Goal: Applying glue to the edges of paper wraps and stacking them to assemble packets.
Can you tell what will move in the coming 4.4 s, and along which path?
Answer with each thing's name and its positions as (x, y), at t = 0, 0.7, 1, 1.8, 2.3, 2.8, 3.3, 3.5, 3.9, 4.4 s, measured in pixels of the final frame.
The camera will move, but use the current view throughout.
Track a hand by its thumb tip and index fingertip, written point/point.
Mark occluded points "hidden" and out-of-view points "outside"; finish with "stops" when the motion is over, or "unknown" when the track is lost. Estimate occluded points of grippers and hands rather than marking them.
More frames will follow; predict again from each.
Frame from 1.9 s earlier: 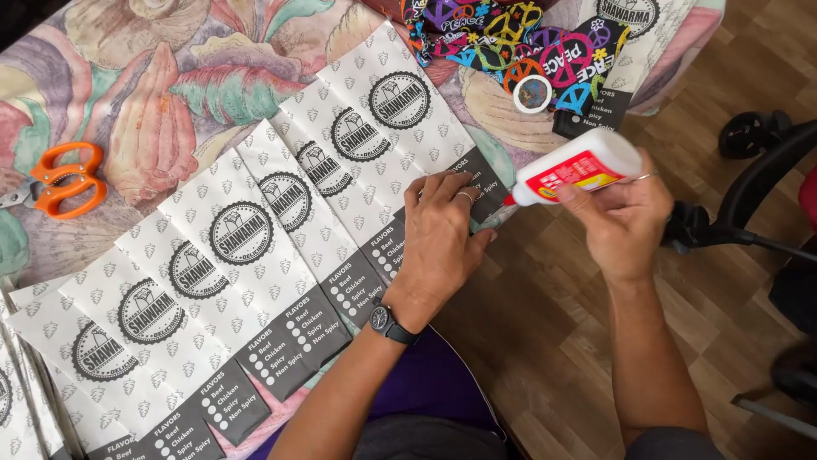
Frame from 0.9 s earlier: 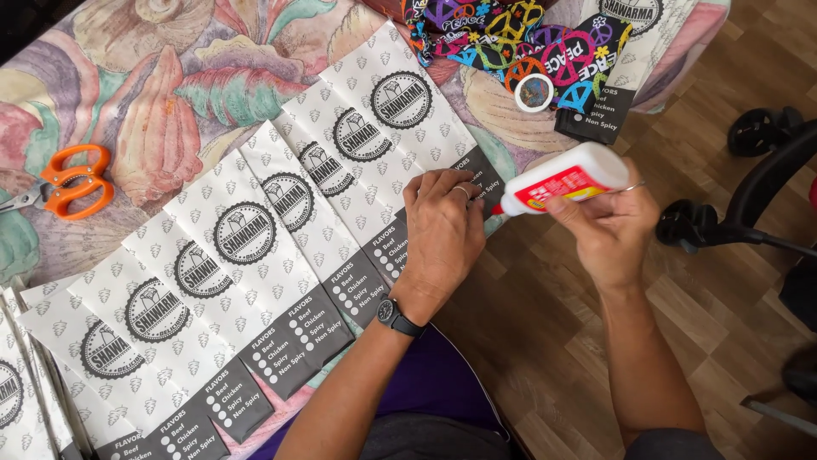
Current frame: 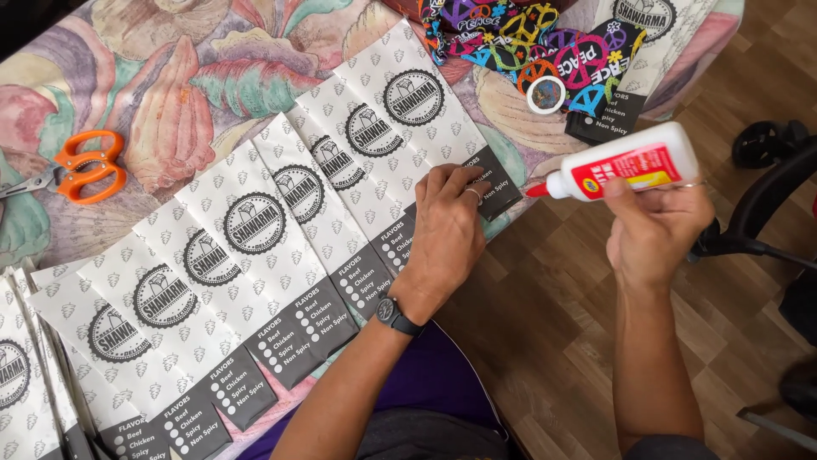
white glue bottle with red nozzle: (622, 165) (540, 205) (537, 209) (554, 199) (544, 212) (475, 246) (515, 228) (488, 241) (523, 223) (461, 256)
left hand: (464, 204)/(486, 185) (466, 264)/(451, 227) (468, 259)/(450, 227) (427, 238)/(452, 224) (412, 257)/(411, 259) (426, 305)/(411, 263) (421, 278)/(413, 258) (403, 268)/(413, 257) (388, 267)/(408, 261) (377, 320)/(367, 301)
right hand: (609, 178)/(644, 162) (527, 224)/(555, 188) (525, 228)/(555, 196) (541, 217)/(572, 185) (536, 230)/(554, 191) (472, 268)/(487, 228) (509, 246)/(535, 208) (479, 261)/(497, 229) (516, 238)/(539, 196) (460, 275)/(476, 233)

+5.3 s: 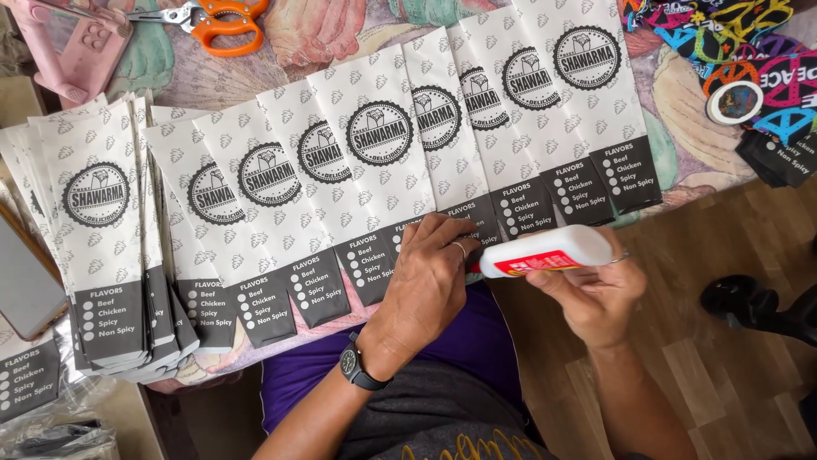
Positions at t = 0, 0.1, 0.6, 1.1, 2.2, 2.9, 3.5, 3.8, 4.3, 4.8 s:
white glue bottle with red nozzle: (545, 253) (542, 254) (589, 247) (491, 259) (489, 265) (472, 263) (482, 256) (456, 268) (491, 259) (396, 279)
left hand: (465, 251)/(476, 249) (462, 252)/(477, 251) (427, 255)/(431, 249) (423, 297)/(421, 266) (406, 275)/(428, 268) (367, 297)/(367, 285) (370, 297)/(364, 288) (357, 290)/(366, 289) (355, 319)/(340, 285) (313, 334)/(305, 311)
right hand: (533, 274)/(564, 243) (527, 276)/(558, 246) (581, 263)/(618, 228) (481, 277)/(504, 246) (479, 284)/(501, 253) (464, 282)/(486, 248) (476, 276)/(500, 242) (454, 287)/(475, 257) (485, 276)/(516, 231) (397, 298)/(411, 266)

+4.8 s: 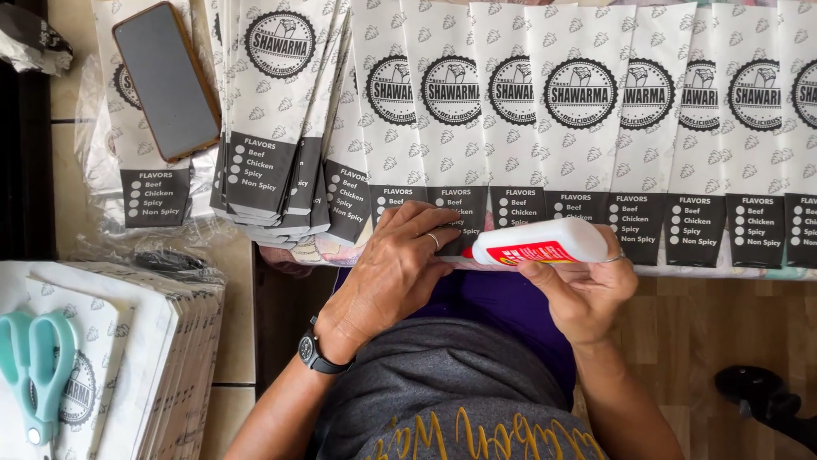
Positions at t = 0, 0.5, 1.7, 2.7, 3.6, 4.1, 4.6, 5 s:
white glue bottle with red nozzle: (539, 245) (573, 248) (478, 242) (440, 244) outside outside outside outside
shawarma paper wrap: (809, 135) (809, 135) (809, 135) (809, 135) (809, 135) (809, 135) outside outside
left hand: (450, 266)/(456, 241) (451, 255)/(453, 239) (384, 269)/(389, 239) (359, 242)/(388, 240) (527, 245)/(529, 233) outside/(752, 288) outside outside
right hand: (532, 264)/(562, 239) (565, 263)/(601, 240) (470, 263)/(498, 237) (416, 259)/(443, 233) outside outside outside outside

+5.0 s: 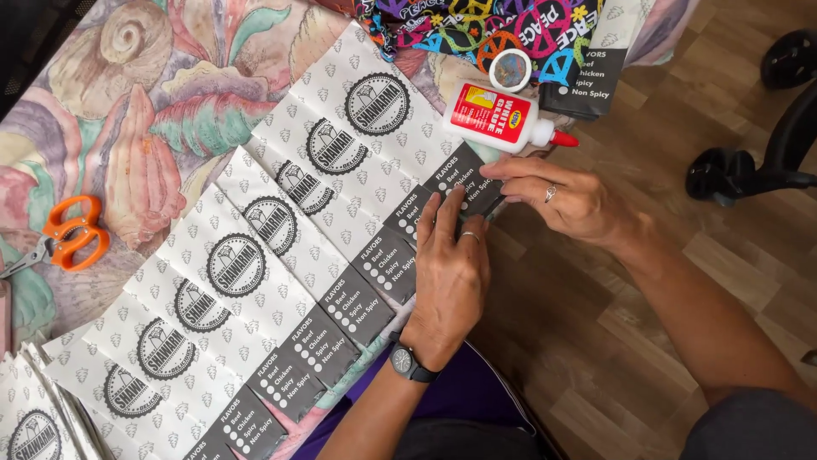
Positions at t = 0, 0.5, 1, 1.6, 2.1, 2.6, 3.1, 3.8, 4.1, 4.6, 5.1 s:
left hand: (482, 221)/(476, 223) (476, 216)/(467, 223) (472, 217)/(461, 206) (479, 213)/(458, 200) (488, 207)/(461, 198) (467, 215)/(462, 202) (473, 214)/(464, 197) (434, 267)/(429, 252) (446, 262)/(436, 250) (443, 261)/(440, 263) (439, 253)/(432, 259)
right hand: (501, 192)/(492, 193) (490, 184)/(501, 187) (480, 177)/(491, 172) (467, 190)/(485, 166) (483, 173)/(486, 170) (476, 181)/(481, 171) (475, 178)/(483, 167) (464, 214)/(446, 201) (460, 240)/(448, 233) (464, 229)/(460, 234) (452, 230)/(463, 222)

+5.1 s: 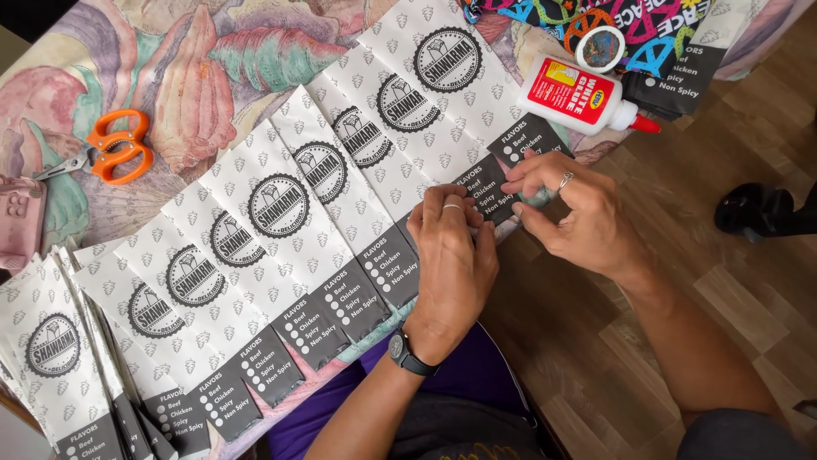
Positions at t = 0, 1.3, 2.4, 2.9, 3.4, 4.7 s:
left hand: (486, 228)/(479, 232) (495, 211)/(476, 201) (443, 277)/(436, 258) (449, 278)/(445, 269) (444, 262)/(438, 272) (446, 266)/(434, 252)
right hand: (509, 205)/(523, 199) (500, 190)/(510, 188) (503, 206)/(485, 199) (481, 249)/(474, 245) (463, 246)/(471, 245) (458, 229)/(457, 224)

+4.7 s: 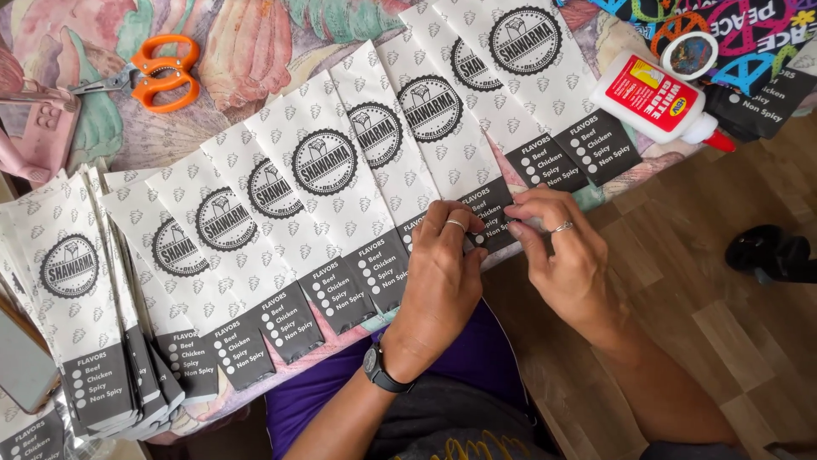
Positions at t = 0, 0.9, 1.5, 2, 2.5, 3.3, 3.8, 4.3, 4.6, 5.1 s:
left hand: (487, 255)/(479, 238) (492, 262)/(489, 241) (440, 294)/(435, 273) (442, 301)/(453, 285) (447, 294)/(448, 280) (445, 276)/(431, 269) (462, 270)/(440, 253) (445, 275)/(439, 252) (456, 274)/(441, 255) (437, 280)/(442, 251)
right hand: (512, 218)/(513, 213) (525, 219)/(514, 218) (466, 282)/(456, 263) (489, 267)/(483, 267) (478, 264)/(479, 252) (445, 258)/(463, 244) (461, 249)/(470, 246) (459, 250)/(468, 238) (466, 245)/(470, 242) (466, 244)/(466, 238)

